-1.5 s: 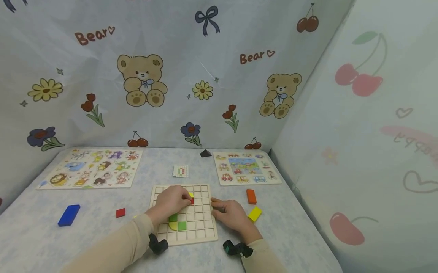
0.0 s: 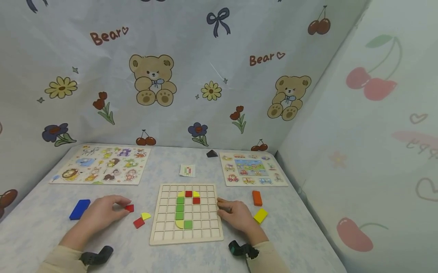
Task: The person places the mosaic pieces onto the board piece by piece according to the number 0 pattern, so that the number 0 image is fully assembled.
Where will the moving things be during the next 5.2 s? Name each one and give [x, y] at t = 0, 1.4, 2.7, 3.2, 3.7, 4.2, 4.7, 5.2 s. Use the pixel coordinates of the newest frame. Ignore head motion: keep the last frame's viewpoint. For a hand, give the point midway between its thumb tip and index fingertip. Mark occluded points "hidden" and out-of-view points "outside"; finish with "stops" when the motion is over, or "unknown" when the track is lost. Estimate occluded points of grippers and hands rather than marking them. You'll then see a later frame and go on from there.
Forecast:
red square mosaic tile: [129, 208] [177, 202] [197, 208] stops
red square mosaic tile: [139, 223] [139, 223] [139, 223] [138, 221] [158, 205] [196, 217] stops
left hand: [132, 210] [179, 204] [164, 201] [142, 224] [161, 210] [199, 220] [201, 221] [159, 204]

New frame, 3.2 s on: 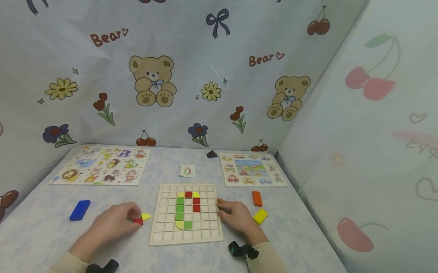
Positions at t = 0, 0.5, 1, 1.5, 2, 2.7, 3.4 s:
red square mosaic tile: [138, 221] [157, 206] [196, 218] stops
yellow quarter-circle mosaic tile: [146, 217] [146, 217] [146, 217] [146, 217] [146, 217] [146, 213] [187, 225]
left hand: [142, 225] [161, 210] [199, 221] [201, 221] [159, 204] [149, 216] [190, 228]

